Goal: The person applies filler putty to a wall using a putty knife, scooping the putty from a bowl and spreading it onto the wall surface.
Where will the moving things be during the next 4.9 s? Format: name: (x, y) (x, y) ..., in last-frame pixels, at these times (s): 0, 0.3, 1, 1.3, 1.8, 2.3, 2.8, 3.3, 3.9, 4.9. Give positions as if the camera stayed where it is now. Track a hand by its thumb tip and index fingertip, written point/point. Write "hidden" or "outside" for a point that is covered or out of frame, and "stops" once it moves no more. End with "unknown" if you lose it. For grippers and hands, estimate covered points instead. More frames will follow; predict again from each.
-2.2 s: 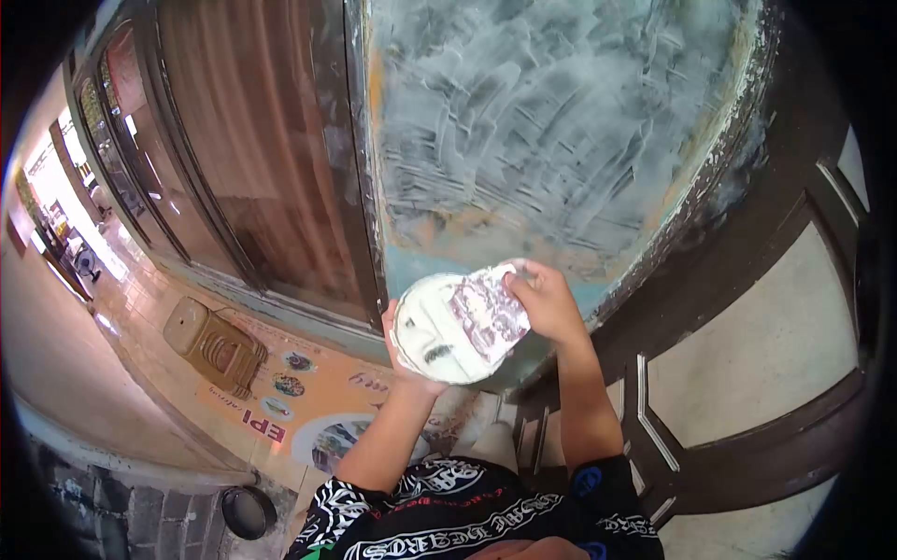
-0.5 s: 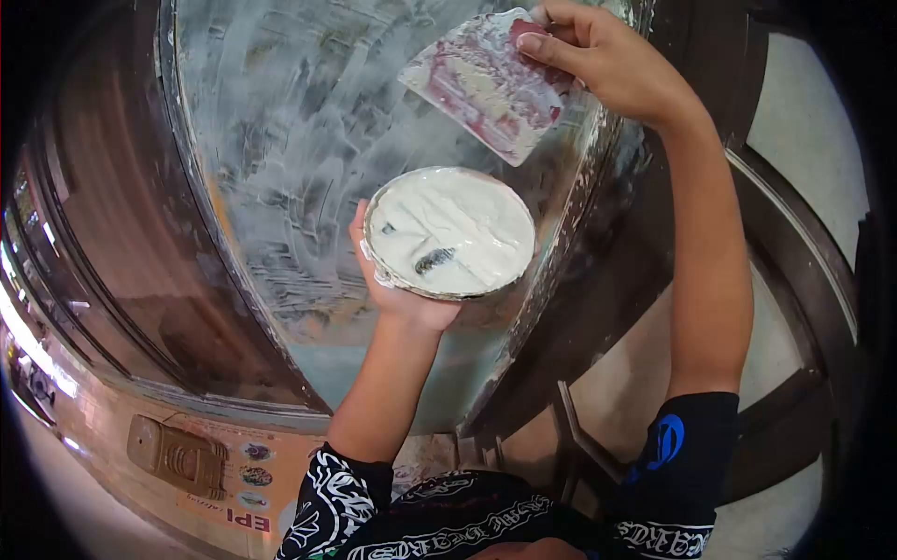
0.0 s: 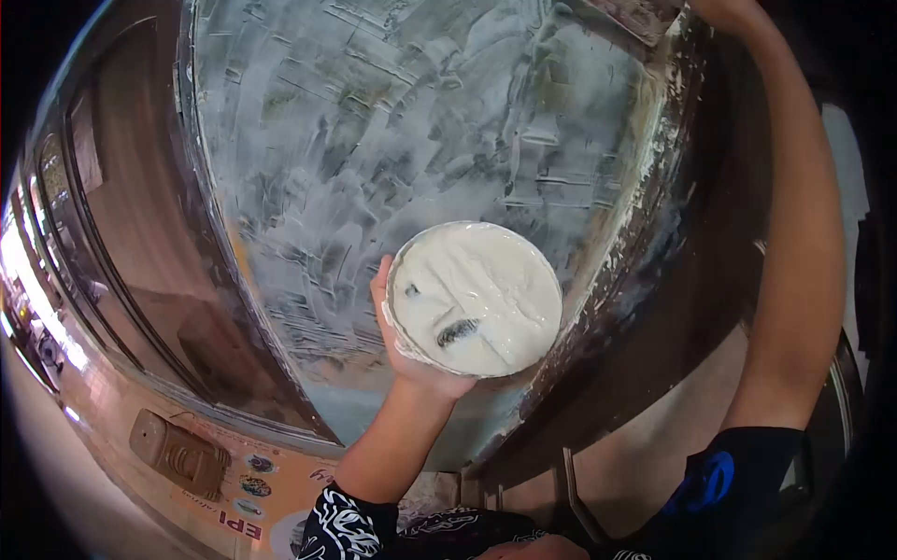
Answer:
round bowl of white putty: (474, 298) (445, 292) (412, 299) (413, 305) (401, 308) (389, 310) (379, 311) (372, 312) (365, 316) (351, 320)
red putty-smeared scraper: (642, 14) (631, 8) (640, 9) outside outside (618, 4) (603, 15) outside (600, 36) outside
left hand: (379, 266)/(446, 231) (360, 262)/(428, 225) (327, 279)/(386, 234) (326, 287)/(382, 244) unknown

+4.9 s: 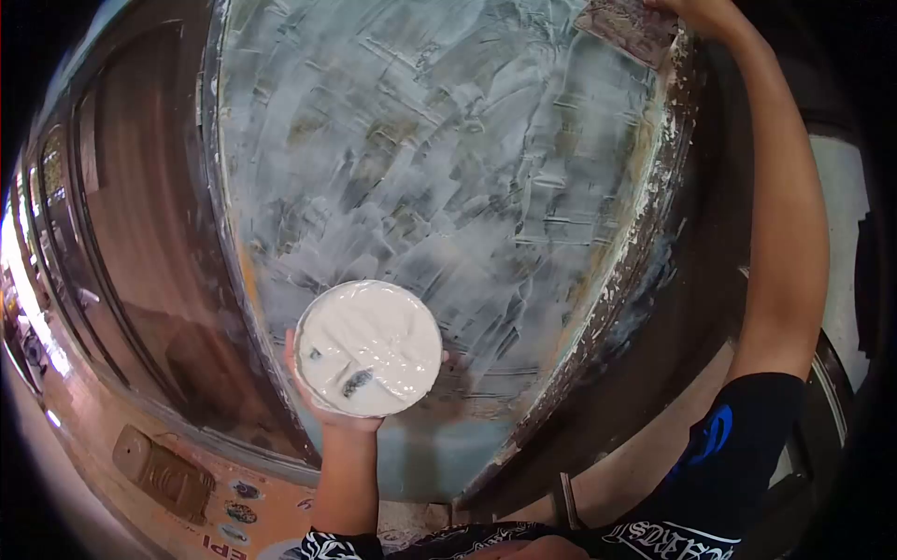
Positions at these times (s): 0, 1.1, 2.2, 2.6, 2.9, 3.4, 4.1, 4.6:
round bowl of white putty: (367, 349) (354, 359) (359, 366) (356, 369) (355, 374) (356, 369) (350, 372) (347, 374)
red putty-smeared scraper: (628, 27) (616, 89) (576, 230) (623, 86) (557, 271) (582, 228) (563, 234) (618, 103)
left hand: (287, 338)/(337, 297) (275, 348)/(335, 302) (280, 356)/(342, 305) stops
right hand: outside (632, 66)/(634, 59) (601, 204)/(601, 190) (653, 84)/(658, 76) (578, 254)/(581, 242) (612, 194)/(613, 177) (600, 203)/(596, 188) (652, 90)/(660, 80)

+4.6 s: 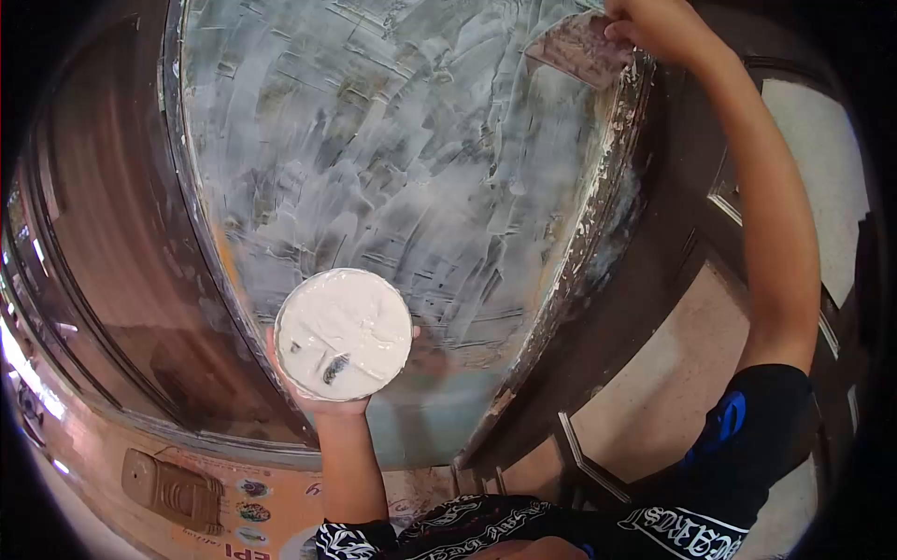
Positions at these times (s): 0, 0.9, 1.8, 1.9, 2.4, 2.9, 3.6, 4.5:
round bowl of white putty: (342, 335) (339, 368) (398, 493) (393, 501) (385, 484) (361, 492) (336, 488) (367, 460)
red putty-smeared scraper: (582, 49) (638, 14) (406, 402) (421, 398) (421, 452) (384, 461) (361, 452) (395, 432)
left hand: (264, 335)/(313, 282) (261, 367)/(313, 309) (338, 476)/(380, 456) (333, 483)/(373, 465) (331, 473)/(372, 447) (306, 485)/(344, 458) (279, 485)/(318, 454) (309, 451)/(353, 418)
right hand: (614, 37)/(621, 29) outside (422, 389)/(417, 393) (438, 393)/(431, 397) (438, 430)/(431, 416) (393, 440)/(386, 432) (367, 423)/(356, 424) (402, 404)/(392, 405)

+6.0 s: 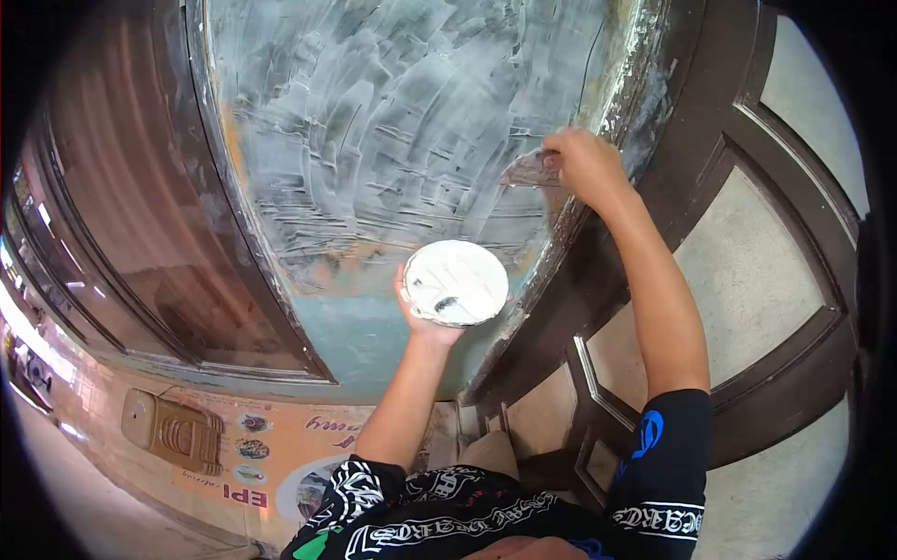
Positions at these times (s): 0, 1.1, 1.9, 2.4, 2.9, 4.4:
round bowl of white putty: (454, 283) (428, 287) (419, 288) (409, 290) (405, 293) (382, 308)
red putty-smeared scraper: (534, 169) (525, 181) (538, 140) (547, 116) (550, 107) (540, 140)
left hand: (399, 267)/(441, 243) (369, 271)/(415, 244) (358, 272)/(405, 245) (351, 273)/(398, 245) (344, 278)/(391, 247) (320, 299)/(365, 265)
right hand: (554, 157)/(552, 153) (547, 168)/(543, 161) (560, 130)/(561, 119) (567, 107)/(568, 95) (571, 95)/(575, 85) (567, 135)/(569, 128)

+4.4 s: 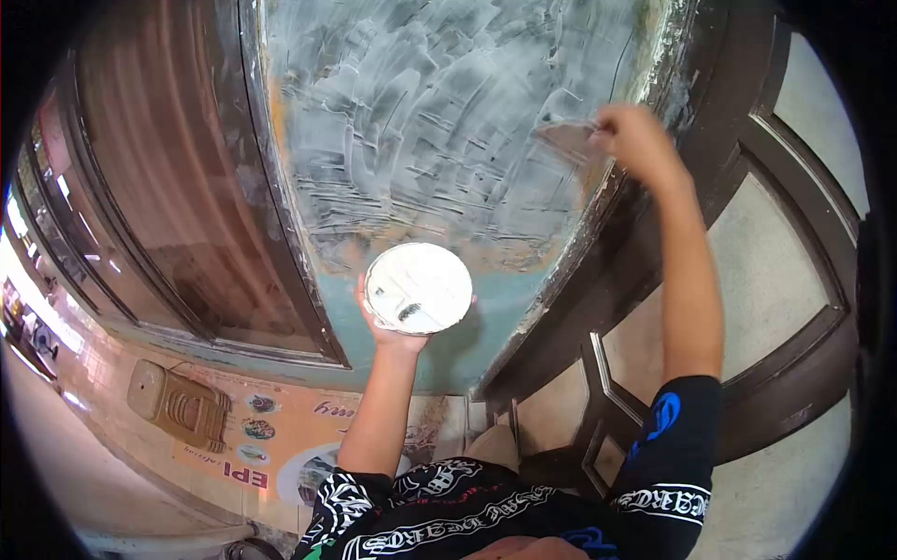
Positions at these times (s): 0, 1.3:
right hand: (599, 137)/(602, 131) (603, 121)/(607, 113)

